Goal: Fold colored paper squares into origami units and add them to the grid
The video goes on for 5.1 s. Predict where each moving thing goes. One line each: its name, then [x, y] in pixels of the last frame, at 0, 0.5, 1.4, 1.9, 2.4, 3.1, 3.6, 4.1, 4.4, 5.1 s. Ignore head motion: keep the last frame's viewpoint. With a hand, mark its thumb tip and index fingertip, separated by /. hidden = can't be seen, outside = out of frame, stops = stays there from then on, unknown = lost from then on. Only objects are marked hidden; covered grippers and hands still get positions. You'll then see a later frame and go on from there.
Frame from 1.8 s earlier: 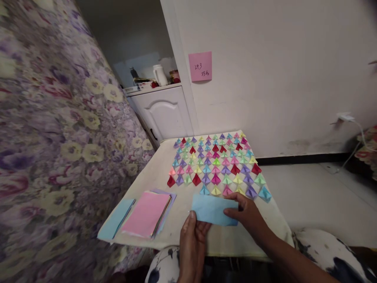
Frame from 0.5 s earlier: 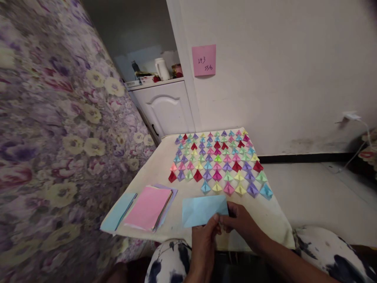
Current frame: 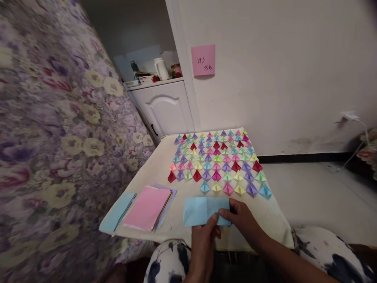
light blue origami paper: [207, 211] [211, 212] [221, 228] [221, 229] [220, 228] [220, 231] [222, 229] [221, 229] [221, 228] [215, 227]
left hand: [215, 213]/[217, 224] [204, 218]/[206, 225] [226, 243]/[222, 225] [226, 248]/[227, 225] [219, 258]/[207, 227] [217, 251]/[212, 224] [206, 265]/[202, 231] [222, 254]/[220, 247] [225, 259]/[222, 253] [217, 231]/[217, 228]
right hand: [219, 211]/[220, 211] [223, 212]/[224, 215] [219, 260]/[215, 228] [223, 256]/[222, 226] [234, 257]/[235, 228] [225, 254]/[226, 224] [248, 244]/[243, 223] [234, 226]/[234, 212] [234, 227]/[235, 218] [226, 222]/[232, 225]

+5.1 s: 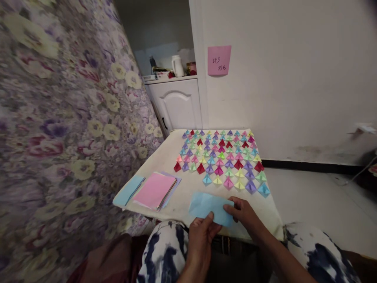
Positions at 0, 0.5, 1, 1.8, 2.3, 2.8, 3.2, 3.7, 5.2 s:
light blue origami paper: [213, 209] [208, 198] [211, 201] [213, 198] [213, 198] [213, 198] [213, 198] [213, 199] [217, 199]
left hand: [215, 212]/[215, 211] [216, 200]/[215, 200] [219, 203]/[219, 207] [218, 204]/[227, 219] [221, 205]/[226, 221] [220, 205]/[224, 220] [220, 205]/[224, 221] [219, 205]/[223, 220] [220, 208]/[219, 216]
right hand: [223, 207]/[229, 211] [236, 196]/[232, 188] [229, 211]/[224, 209] [230, 200]/[234, 206] [230, 203]/[234, 207] [230, 204]/[234, 206] [230, 202]/[234, 204] [232, 200]/[235, 195] [232, 211]/[235, 215]

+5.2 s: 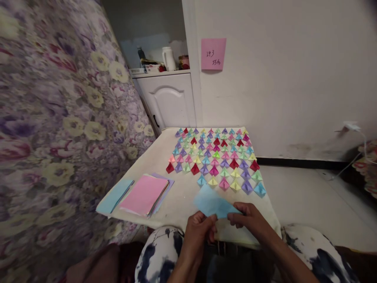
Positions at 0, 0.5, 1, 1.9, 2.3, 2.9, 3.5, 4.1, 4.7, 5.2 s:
light blue origami paper: [213, 204] [213, 205] [223, 213] [223, 220] [222, 221] [221, 221] [220, 220] [221, 209] [220, 206] [216, 210]
left hand: [216, 214]/[215, 222] [216, 217]/[214, 225] [225, 222]/[224, 224] [211, 208]/[217, 203] unknown
right hand: [229, 216]/[233, 221] [234, 217]/[234, 213] [226, 218]/[228, 220] [224, 220]/[224, 224] [221, 222]/[229, 228] [222, 221]/[225, 227] [222, 220]/[229, 226] [223, 214]/[227, 218] [223, 215]/[224, 215] [227, 222]/[223, 204]

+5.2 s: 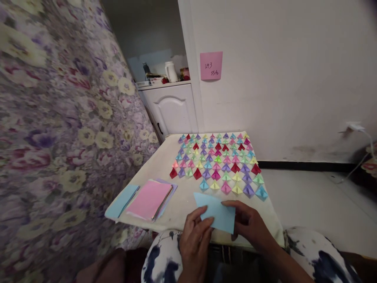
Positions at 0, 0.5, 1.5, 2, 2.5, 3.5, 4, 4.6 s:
light blue origami paper: [216, 212] [212, 210] [217, 210] [215, 212] [213, 215] [216, 219] [222, 215] [221, 187]
left hand: [210, 227]/[214, 220] [213, 233]/[216, 228] [216, 223]/[199, 205] [219, 223]/[218, 217] [219, 222]/[219, 232] [223, 228]/[223, 239] [228, 232]/[227, 244] [227, 196]/[225, 201]
right hand: [227, 224]/[223, 206] [229, 220]/[230, 224] [228, 217]/[230, 202] [227, 217]/[227, 203] [221, 222]/[224, 222] [218, 223]/[223, 234] [225, 215]/[232, 224] [224, 190]/[227, 197]

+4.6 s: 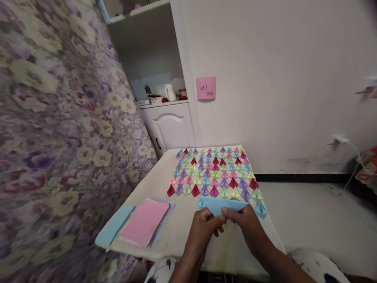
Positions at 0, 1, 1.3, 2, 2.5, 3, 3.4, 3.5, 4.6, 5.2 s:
light blue origami paper: [220, 206] [212, 197] [213, 197] [213, 198] [214, 198] [217, 199] [218, 202] [219, 202] [221, 209] [225, 214]
left hand: [226, 216]/[226, 221] [217, 202]/[218, 206] [218, 203]/[219, 207] [218, 204]/[219, 207] [219, 205]/[220, 207] [222, 207]/[223, 208] [223, 208]/[226, 212] [223, 207]/[226, 211] [219, 206]/[221, 201] [220, 216]/[224, 216]
right hand: [223, 209]/[227, 217] [227, 197]/[223, 195] [227, 197]/[223, 193] [227, 198]/[224, 196] [225, 200]/[222, 198] [226, 203]/[221, 203] [227, 207]/[221, 207] [227, 208]/[221, 207] [225, 217]/[220, 217] [230, 222]/[225, 217]

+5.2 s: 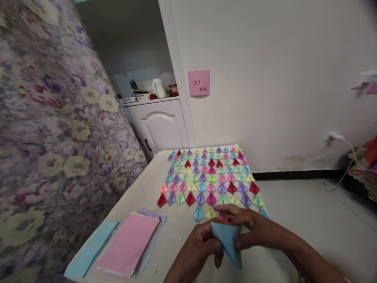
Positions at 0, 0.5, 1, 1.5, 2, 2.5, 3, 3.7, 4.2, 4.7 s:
light blue origami paper: [229, 240] [225, 229] [224, 225] [220, 220] [216, 216] [215, 214] [213, 219] [220, 228] [222, 218] [225, 224]
left hand: [223, 244]/[227, 240] [222, 228]/[226, 226] [222, 226]/[220, 232] [219, 223]/[217, 224] [215, 219]/[209, 208] [215, 219]/[212, 210] [210, 217]/[213, 225] [218, 221]/[218, 230] [218, 220]/[220, 226] [225, 225]/[227, 235]
right hand: [236, 251]/[229, 244] [237, 237]/[233, 234] [233, 231]/[232, 229] [227, 224]/[231, 220] [220, 228]/[221, 199] [219, 231]/[219, 201] [218, 237]/[216, 220] [221, 229]/[224, 223] [223, 220]/[224, 215] [224, 220]/[225, 220]

